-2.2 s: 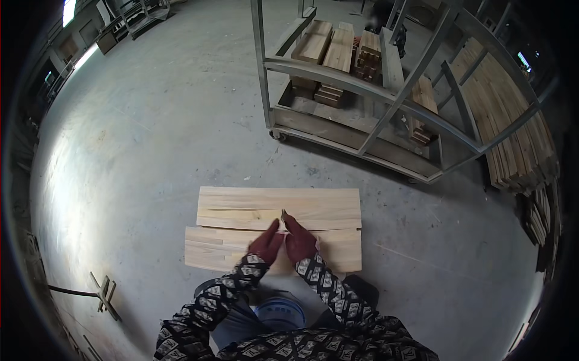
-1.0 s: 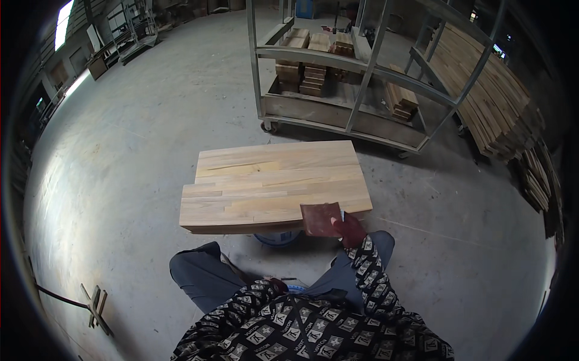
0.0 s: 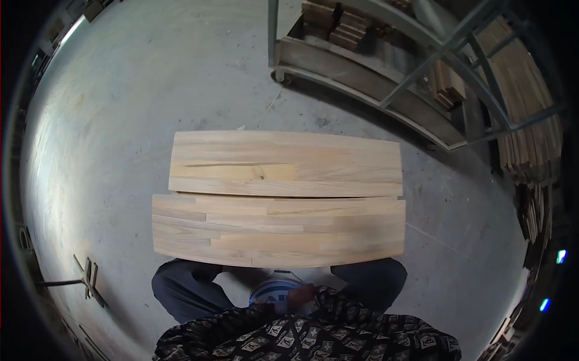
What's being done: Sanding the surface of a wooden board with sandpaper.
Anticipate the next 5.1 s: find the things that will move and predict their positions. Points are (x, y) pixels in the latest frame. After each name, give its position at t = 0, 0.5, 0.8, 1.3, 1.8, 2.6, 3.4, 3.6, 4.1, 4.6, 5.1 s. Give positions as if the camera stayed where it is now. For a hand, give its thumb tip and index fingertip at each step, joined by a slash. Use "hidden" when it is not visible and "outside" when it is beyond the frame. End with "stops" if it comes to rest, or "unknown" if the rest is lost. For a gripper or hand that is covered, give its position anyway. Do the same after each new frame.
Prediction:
reddish-brown sandpaper sheet: hidden hidden hidden hidden hidden hidden hidden (289, 270) (313, 254) (330, 233) (329, 219)
blue and white plastic bucket: (275, 294) (283, 345) (277, 280) stops
left hand: (302, 303)/(301, 299) (297, 308)/(308, 312) (158, 334)/(165, 327) outside (212, 344)/(221, 342) (212, 348)/(220, 347) (185, 296)/(190, 295) (178, 272)/(181, 270) (153, 198)/(146, 188) (205, 177)/(184, 165) (186, 186)/(168, 176)

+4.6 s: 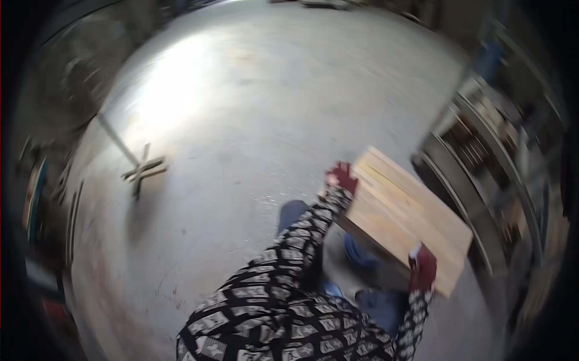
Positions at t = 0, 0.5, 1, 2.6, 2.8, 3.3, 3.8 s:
reddish-brown sandpaper sheet: (420, 254) (414, 252) (428, 256) (451, 272) (410, 235) (462, 266) (410, 237)
left hand: (353, 180)/(343, 162) (343, 174)/(334, 160) (344, 175)/(333, 160) (346, 171)/(335, 162) (350, 170)/(339, 161) (345, 171)/(334, 160) (350, 173)/(338, 160)
right hand: (416, 262)/(418, 249) (401, 245)/(406, 232) (397, 258)/(410, 247) (436, 272)/(447, 267) (395, 245)/(408, 236) (447, 265)/(456, 260) (400, 252)/(412, 240)

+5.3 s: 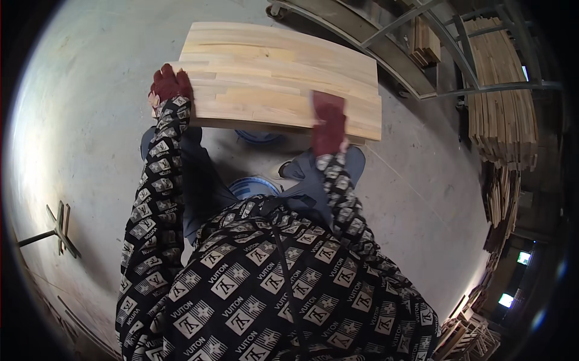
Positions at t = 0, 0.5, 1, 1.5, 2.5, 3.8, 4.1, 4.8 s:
reddish-brown sandpaper sheet: (328, 106) (265, 89) (382, 111) (330, 102) (284, 89) (250, 72) (270, 87) (260, 86)
left hand: (182, 71)/(168, 66) (183, 72)/(170, 69) (191, 64)/(178, 59) (185, 68)/(172, 64) (298, 103)/(298, 91) (265, 90)/(256, 83) (285, 101)/(284, 84) (278, 96)/(269, 80)
right hand: (316, 127)/(329, 108) (253, 108)/(260, 86) (366, 113)/(377, 105) (315, 120)/(319, 103) (319, 87)/(329, 76) (321, 89)/(331, 81) (320, 93)/(330, 83) (317, 89)/(326, 78)

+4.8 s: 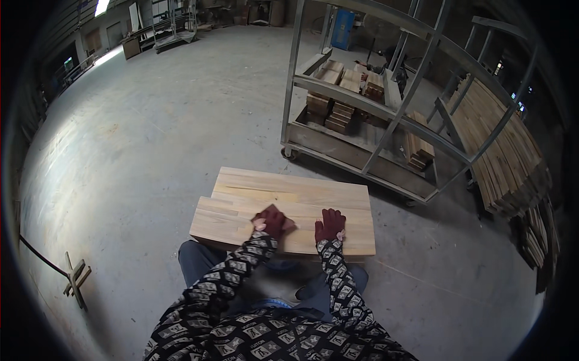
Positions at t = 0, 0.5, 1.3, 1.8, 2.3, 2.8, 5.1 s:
reddish-brown sandpaper sheet: (274, 222) (295, 224) (290, 239) (203, 229) (272, 243) (268, 237) (315, 224)
left hand: (289, 230)/(282, 218) (311, 231)/(304, 219) (295, 247)/(293, 232) (221, 232)/(213, 220) (277, 257)/(279, 241) (273, 243)/(272, 231) (312, 228)/(310, 217)
right hand: (318, 222)/(324, 212) (320, 223)/(325, 213) (322, 222)/(326, 211) (321, 223)/(326, 211) (318, 223)/(325, 213) (318, 222)/(325, 212) (339, 227)/(342, 221)

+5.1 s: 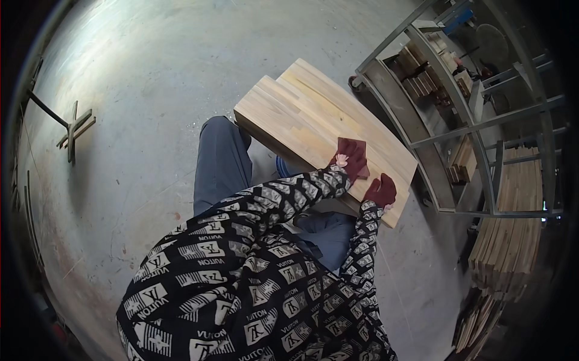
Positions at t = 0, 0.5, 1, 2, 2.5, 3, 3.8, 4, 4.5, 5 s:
reddish-brown sandpaper sheet: (352, 156) (271, 97) (281, 106) (276, 120) (250, 112) (332, 165) (324, 154) (261, 101) (331, 153) (282, 102)
left hand: (347, 159)/(351, 147) (290, 113)/(281, 97) (296, 123)/(296, 103) (295, 133)/(287, 115) (272, 128)/(266, 108) (331, 183)/(342, 163) (323, 172)/(335, 152) (275, 117)/(273, 97) (331, 169)/(342, 151) (298, 116)/(293, 97)

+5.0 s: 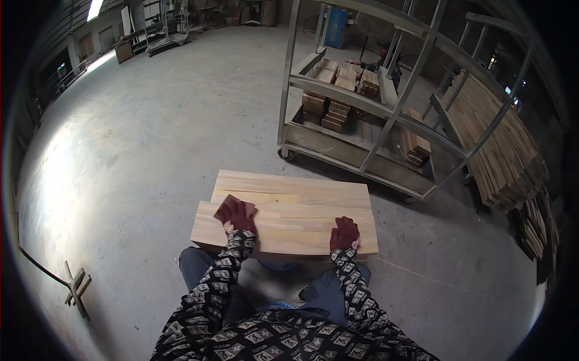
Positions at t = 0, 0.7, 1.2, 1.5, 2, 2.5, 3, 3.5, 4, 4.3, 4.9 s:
reddish-brown sandpaper sheet: (235, 211) (208, 214) (255, 231) (212, 231) (314, 226) (344, 233) (273, 234) (268, 232) (356, 232) (253, 226) (338, 219)
left hand: (253, 217)/(242, 203) (229, 213)/(216, 202) (267, 244)/(264, 226) (232, 233)/(219, 219) (317, 240)/(312, 221) (231, 218)/(216, 204) (230, 220)/(210, 203) (224, 213)/(209, 202) (223, 214)/(209, 205) (222, 215)/(209, 207) (247, 215)/(229, 199)
right hand: (337, 229)/(338, 220) (336, 230)/(338, 220) (334, 230)/(337, 222) (335, 229)/(338, 221) (309, 231)/(303, 224) (335, 241)/(333, 225) (267, 249)/(264, 230) (258, 243)/(259, 226) (334, 239)/(342, 226) (255, 240)/(254, 222) (318, 225)/(327, 212)

